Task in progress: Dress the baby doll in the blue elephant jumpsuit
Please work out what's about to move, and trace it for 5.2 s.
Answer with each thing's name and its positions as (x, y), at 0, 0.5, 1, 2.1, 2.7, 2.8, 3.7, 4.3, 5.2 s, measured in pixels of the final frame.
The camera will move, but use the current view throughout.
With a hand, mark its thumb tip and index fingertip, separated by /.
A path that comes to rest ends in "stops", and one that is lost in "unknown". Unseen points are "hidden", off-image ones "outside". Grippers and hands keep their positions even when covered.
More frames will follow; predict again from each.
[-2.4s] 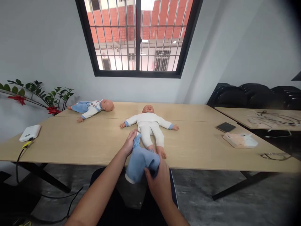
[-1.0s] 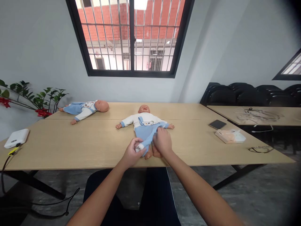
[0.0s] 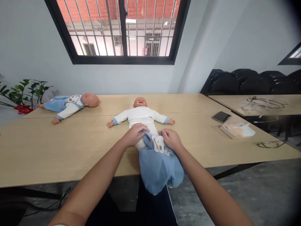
blue elephant jumpsuit: (159, 164) (155, 151) (156, 148) (160, 147) (162, 146) (162, 146) (166, 165) (157, 163) (143, 163)
left hand: (146, 135)/(150, 135) (147, 128)/(148, 122) (154, 134)/(157, 133) (154, 152)/(152, 148) (150, 159)/(157, 144) (148, 156)/(156, 145) (154, 168)/(154, 170) (137, 159)/(141, 156) (126, 148)/(117, 150)
right hand: (162, 132)/(160, 138) (159, 111)/(156, 114) (165, 111)/(161, 115) (173, 110)/(168, 113) (173, 109)/(169, 112) (172, 110)/(167, 113) (135, 143)/(138, 132) (138, 139)/(137, 122) (136, 136)/(136, 120)

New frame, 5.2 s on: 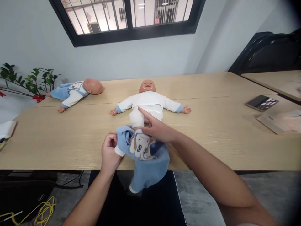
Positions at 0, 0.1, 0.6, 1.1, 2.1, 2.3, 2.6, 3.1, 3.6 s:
blue elephant jumpsuit: (147, 158) (146, 157) (143, 156) (139, 154) (139, 155) (137, 155) (137, 151) (147, 124) (151, 119)
left hand: (127, 140)/(117, 142) (127, 140)/(119, 140) (127, 140)/(118, 142) (123, 136)/(116, 132) (129, 139)/(121, 131) (130, 139)/(122, 130) (128, 137)/(123, 133) (124, 141)/(118, 134) (131, 156)/(125, 149)
right hand: (137, 128)/(140, 106) (138, 125)/(139, 105) (135, 127)/(135, 113) (134, 128)/(138, 114) (134, 130)/(138, 116) (132, 129)/(138, 116) (135, 126)/(131, 118) (159, 105)/(157, 105) (165, 99)/(165, 99)

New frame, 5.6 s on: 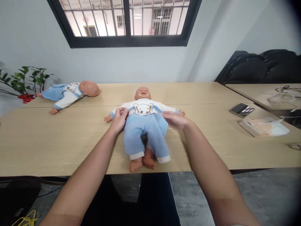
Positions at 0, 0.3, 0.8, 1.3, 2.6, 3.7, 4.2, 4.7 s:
blue elephant jumpsuit: (145, 127) (148, 125) (147, 126) (144, 127) (146, 129) (149, 139) (145, 127) (146, 127)
left hand: (126, 108)/(126, 110) (154, 107)/(154, 95) (161, 117)/(153, 116) (150, 109)/(149, 108) (155, 112)/(155, 113) (154, 140)/(153, 137) (147, 116)/(151, 109) (153, 128)/(150, 117)
right hand: (159, 114)/(155, 115) (160, 116)/(155, 113) (156, 113)/(155, 115) (157, 112)/(158, 116) (155, 112)/(154, 113) (160, 115)/(160, 117) (152, 128)/(149, 108) (153, 121)/(154, 121)

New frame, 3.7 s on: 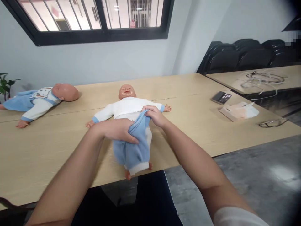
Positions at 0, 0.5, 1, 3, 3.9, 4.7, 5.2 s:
blue elephant jumpsuit: (135, 141) (130, 128) (132, 128) (138, 145) (120, 138) (122, 133) (123, 134)
baby doll in white top: (130, 114) (130, 114) (130, 114) (128, 113) (126, 110) stops
left hand: (139, 142)/(139, 138) (131, 116)/(135, 108) (139, 128)/(134, 117) (135, 149)/(137, 152) (112, 138)/(108, 142) (118, 138)/(118, 136) (119, 142)/(120, 139)
right hand: (145, 113)/(145, 116) (136, 129)/(132, 108) (138, 121)/(140, 121) (141, 110)/(137, 111) (131, 121)/(135, 110) (131, 116)/(137, 109) (126, 121)/(134, 112)

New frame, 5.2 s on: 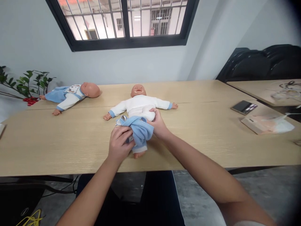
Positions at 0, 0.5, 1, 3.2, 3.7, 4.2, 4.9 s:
blue elephant jumpsuit: (138, 129) (140, 125) (139, 125) hidden (146, 119) (147, 123) (152, 119)
left hand: (133, 136)/(135, 133) (135, 135)/(132, 126) (132, 133)/(127, 127) unknown
right hand: (142, 118)/(149, 112) (142, 121)/(145, 114) (148, 119)/(143, 115) unknown

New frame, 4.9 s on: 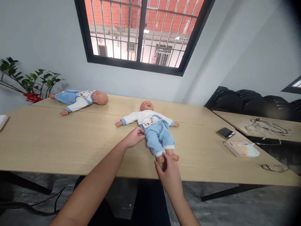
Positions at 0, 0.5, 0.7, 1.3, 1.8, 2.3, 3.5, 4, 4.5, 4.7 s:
baby doll in white top: (150, 122) (151, 121) (151, 121) (150, 122) (150, 121) (151, 122) (151, 127) (151, 127) (154, 128) (154, 129)
left hand: (147, 136)/(143, 132) (151, 133)/(151, 133) (152, 133)/(151, 130) (148, 134)/(147, 130) (147, 130)/(146, 127) (147, 136)/(146, 132) (153, 142)/(150, 141) (149, 142)/(148, 141) (145, 132)/(144, 130) (146, 134)/(144, 135)
right hand: (158, 162)/(162, 153) (164, 158)/(164, 156) (159, 159)/(161, 156) (162, 157)/(162, 153) (160, 156)/(159, 150) (163, 155)/(159, 153) (179, 160)/(177, 171) (185, 158)/(177, 160) (192, 176)/(182, 167) (183, 175)/(175, 166)

